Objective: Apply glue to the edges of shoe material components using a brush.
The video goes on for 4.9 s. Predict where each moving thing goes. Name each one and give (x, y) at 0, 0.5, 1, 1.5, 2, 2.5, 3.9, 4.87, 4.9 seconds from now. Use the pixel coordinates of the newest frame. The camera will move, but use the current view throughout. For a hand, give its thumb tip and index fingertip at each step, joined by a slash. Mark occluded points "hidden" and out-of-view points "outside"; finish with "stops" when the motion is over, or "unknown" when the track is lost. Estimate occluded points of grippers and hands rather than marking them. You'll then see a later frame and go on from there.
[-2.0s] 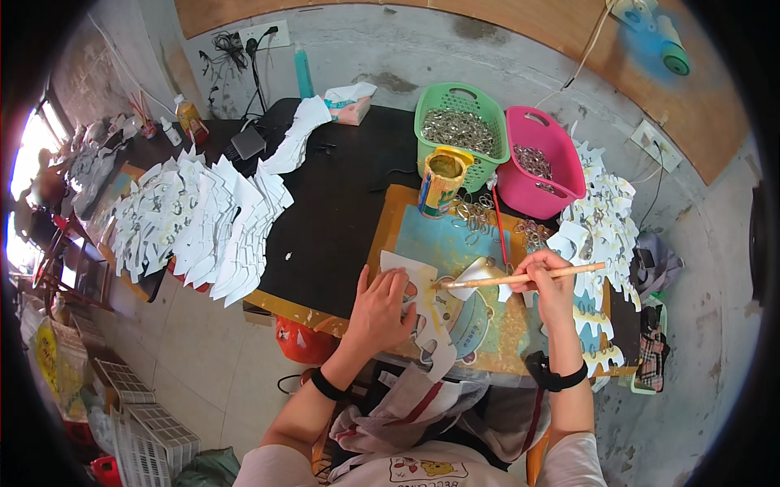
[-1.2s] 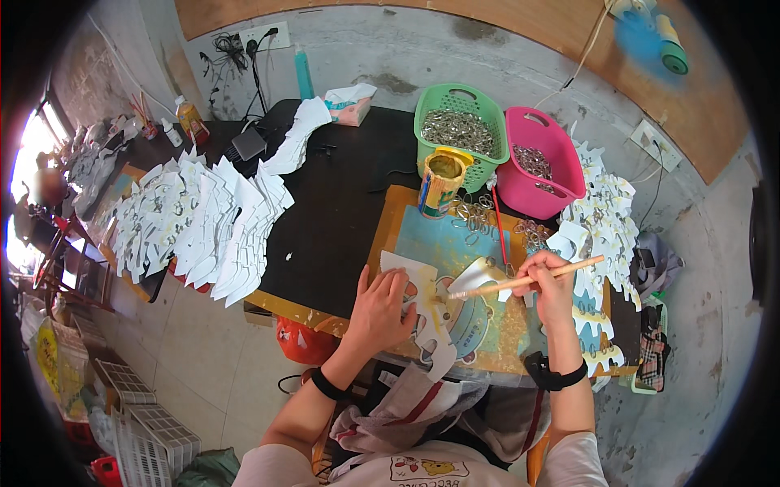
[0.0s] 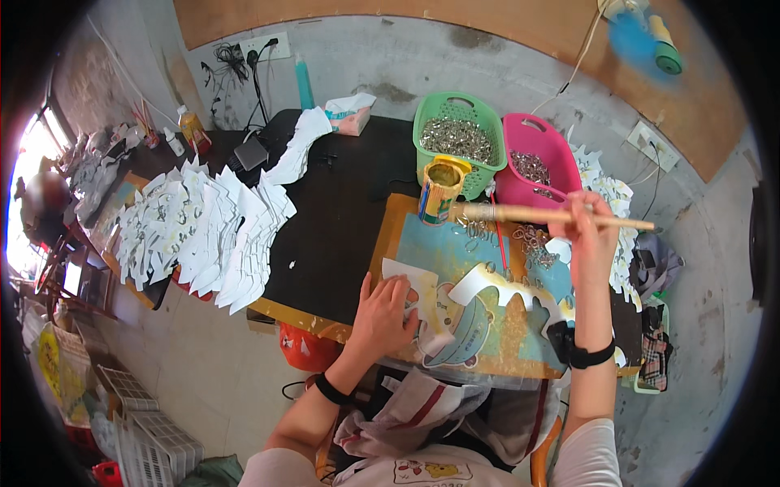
wooden glue brush: (551, 217) (479, 157) (540, 222) (520, 301) (519, 302) (524, 311) (525, 324) (532, 347) (530, 347)
left hand: (412, 310)/(410, 281) (414, 310)/(410, 281) (414, 310)/(410, 285) (413, 309)/(410, 280) (413, 310)/(410, 281) (413, 309)/(411, 284) (425, 378)/(431, 372) (426, 375)/(425, 375) (426, 375)/(425, 376)
right hand: (576, 201)/(570, 204) (468, 150)/(479, 160) (561, 200)/(564, 214) (532, 296)/(528, 296) (539, 295)/(528, 297) (542, 298)/(531, 301) (546, 314)/(536, 317) (553, 342)/(542, 343) (556, 341)/(545, 342)

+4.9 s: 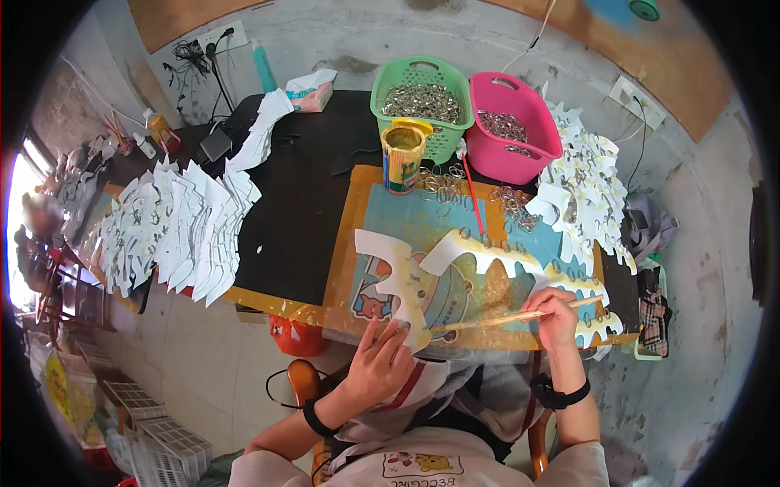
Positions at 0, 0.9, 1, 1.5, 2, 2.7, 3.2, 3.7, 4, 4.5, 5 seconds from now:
wooden glue brush: (516, 318) (507, 321) (507, 319) (528, 288) (489, 143) (516, 186) (500, 267) (488, 273) (487, 275) (480, 282) (456, 307)
left hand: (406, 354)/(403, 354) (405, 353)/(402, 352) (406, 353)/(402, 352) (419, 362)/(409, 359) (389, 292)/(383, 289) (384, 272)/(380, 264) stops
right hand: (543, 310)/(532, 311) (541, 311)/(532, 301) (538, 312)/(528, 303) (607, 271)/(560, 272) (475, 131)/(469, 145) (539, 174)/(534, 178) (496, 267)/(496, 266) (491, 271)/(492, 273) (490, 274)/(488, 275) (484, 281)/(483, 280) (465, 318)/(467, 311)

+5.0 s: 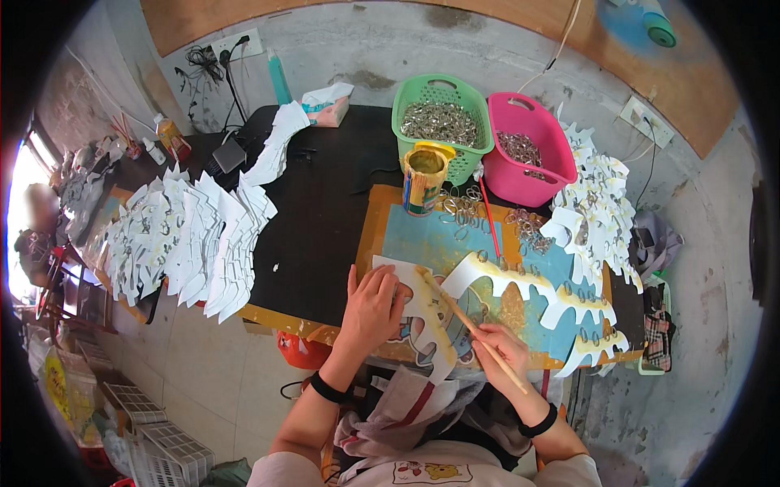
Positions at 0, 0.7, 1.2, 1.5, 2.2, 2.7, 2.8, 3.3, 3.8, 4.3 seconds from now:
wooden glue brush: (473, 329) (495, 314) (502, 312) (513, 321) (448, 133) (527, 218) (519, 263) (509, 276) (506, 275) (507, 289)
left hand: (401, 293)/(398, 285) (397, 297)/(394, 284) (395, 290)/(391, 270) (392, 287)/(392, 267) (394, 276)/(393, 258) stops
right hand: (481, 340)/(483, 333) (512, 306)/(508, 324) (504, 310)/(498, 316) (513, 331)/(516, 315) (437, 132)/(448, 145) (545, 194)/(540, 209) (533, 241)/(526, 247) (515, 270)/(508, 272) (517, 267)/(508, 270) (523, 276)/(513, 278)

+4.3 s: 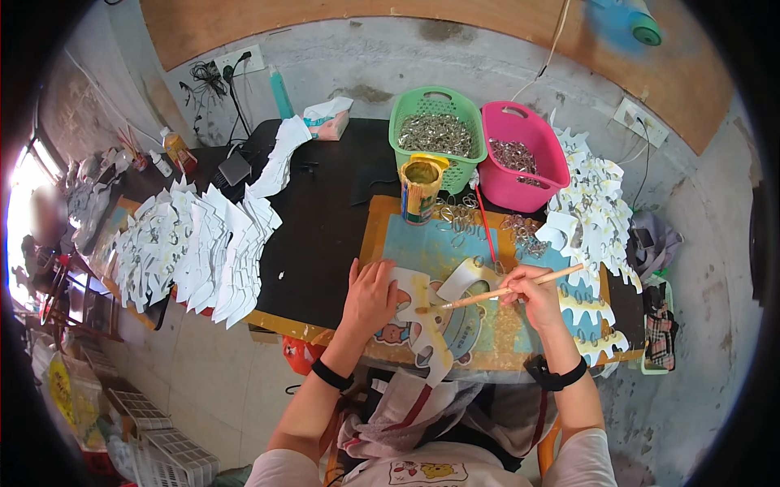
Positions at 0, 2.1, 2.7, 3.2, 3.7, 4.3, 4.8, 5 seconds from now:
wooden glue brush: (502, 292) (516, 305) (514, 302) (523, 315) (505, 334) (489, 373) (493, 362) (498, 360)
right hand: (517, 279)/(508, 281) (522, 293)/(512, 295) (518, 294)/(508, 298) (532, 303)/(522, 306) (512, 329)/(507, 328) (494, 378)/(497, 371) (524, 350)/(500, 360) (536, 347)/(508, 358)

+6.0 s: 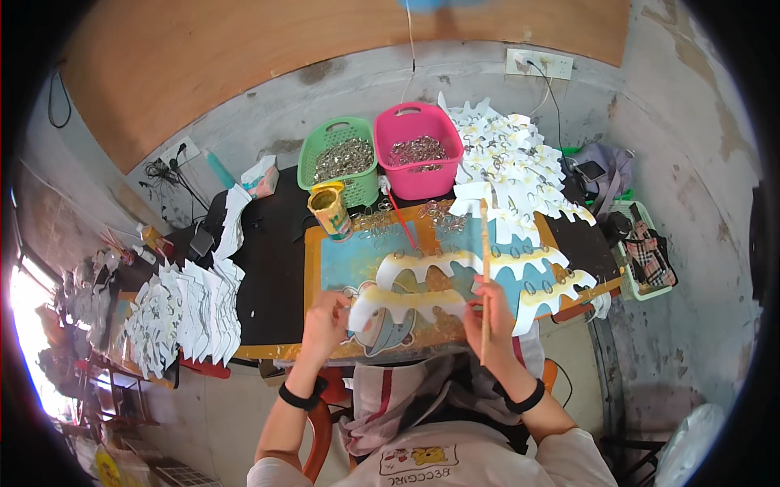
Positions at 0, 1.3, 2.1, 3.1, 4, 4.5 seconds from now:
wooden glue brush: (485, 282) (571, 287) (570, 299) (565, 302) (555, 304) (525, 241)
white scalloped shoe piece: (408, 302) (436, 317) stops
small metal ring: hidden (380, 246) (411, 299) stops
left hand: (347, 313)/(347, 301) (381, 253)/(379, 249) (412, 298)/(411, 293) (415, 268)/(417, 266) (432, 297)/(431, 295) (435, 298)/(433, 295)
right hand: (475, 309)/(479, 293) (565, 305)/(568, 303) (565, 313)/(566, 313) (561, 317)/(562, 315) (574, 324)/(562, 318) (562, 244)/(544, 242)

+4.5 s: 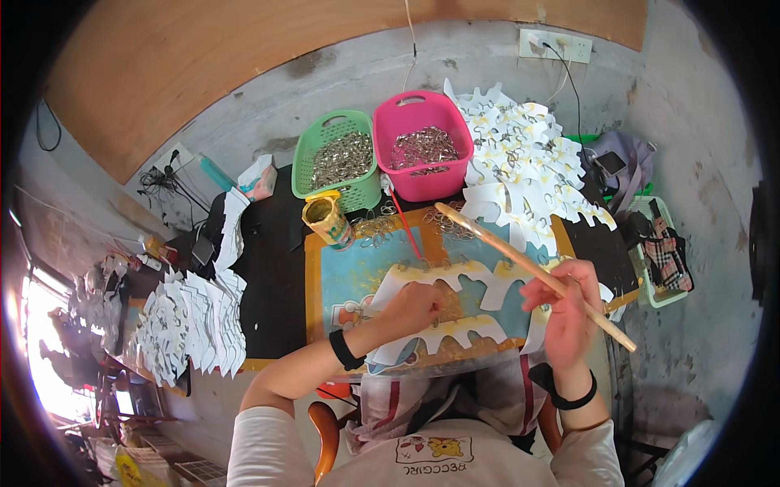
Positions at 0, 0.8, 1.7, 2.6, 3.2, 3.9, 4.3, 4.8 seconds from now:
wooden glue brush: (536, 273) (318, 188) (534, 301) (506, 346) (537, 342) (544, 332) (560, 332) (533, 340)
left hand: (439, 310)/(438, 306) (443, 297)/(442, 281) (424, 289)/(421, 286) (419, 268)/(418, 264) (496, 245)/(497, 235) (435, 243)/(432, 243) (446, 242)/(440, 235) (456, 289)/(454, 283)
right hand: (579, 281)/(558, 272) (306, 188)/(325, 195) (541, 291)/(547, 283) (515, 349)/(514, 342) (544, 341)/(544, 340) (548, 327)/(551, 325) (559, 327)/(561, 324) (546, 330)/(547, 328)

